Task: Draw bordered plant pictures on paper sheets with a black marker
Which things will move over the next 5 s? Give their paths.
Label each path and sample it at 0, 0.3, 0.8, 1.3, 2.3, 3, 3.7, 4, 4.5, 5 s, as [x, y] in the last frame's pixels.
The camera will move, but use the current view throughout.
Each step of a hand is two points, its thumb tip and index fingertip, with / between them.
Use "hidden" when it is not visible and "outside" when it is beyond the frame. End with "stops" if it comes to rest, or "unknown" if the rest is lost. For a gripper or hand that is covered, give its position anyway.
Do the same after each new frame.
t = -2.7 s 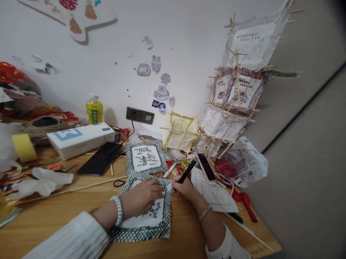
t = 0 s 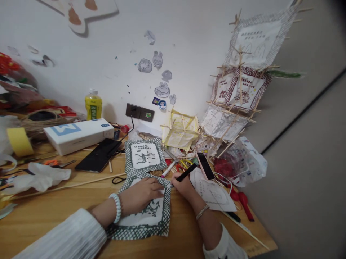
black marker: [185, 173] [189, 172] [185, 174] [186, 174] [186, 175] [196, 179] [187, 174] [187, 175] [186, 173] [190, 172]
left hand: [152, 196]/[166, 199] [152, 196]/[165, 200] [151, 196]/[165, 200] [151, 196]/[165, 200] [151, 197]/[165, 200] [148, 182]/[160, 179] [154, 191]/[163, 192] stops
right hand: [173, 180]/[174, 184] [173, 178]/[174, 183] [170, 182]/[170, 186] [171, 181]/[170, 185] [170, 179]/[170, 184] [177, 169]/[177, 170] [172, 179]/[174, 182] [172, 179]/[173, 183] [173, 181]/[175, 184] [172, 178]/[175, 181]

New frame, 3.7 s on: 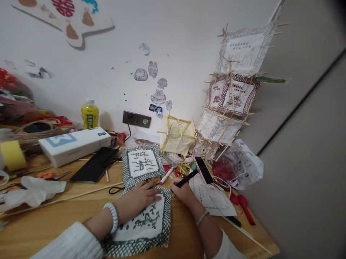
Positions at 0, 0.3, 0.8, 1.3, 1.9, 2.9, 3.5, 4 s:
black marker: [186, 179] [186, 180] [185, 178] [189, 177] [189, 177] [186, 176] [189, 177] [188, 188]
left hand: [153, 199]/[162, 200] [152, 199]/[162, 200] [153, 199]/[162, 200] [152, 198]/[163, 200] [152, 199]/[163, 200] [152, 198]/[163, 200] [150, 199]/[163, 200] [143, 189]/[155, 177]
right hand: [171, 185]/[173, 189] [171, 185]/[172, 189] [172, 187]/[174, 190] [171, 184]/[174, 188] [172, 183]/[174, 187] [173, 182]/[176, 186] [171, 180]/[175, 184] [172, 179]/[169, 178]

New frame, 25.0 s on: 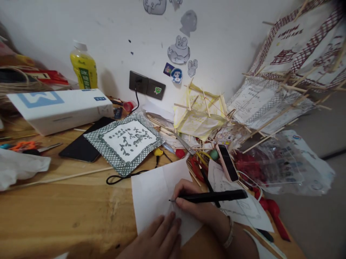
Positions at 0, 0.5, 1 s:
black marker: [210, 196] [211, 203] [210, 207]
right hand: [173, 200]/[176, 202] [176, 208]/[178, 214] [173, 210]/[177, 217]

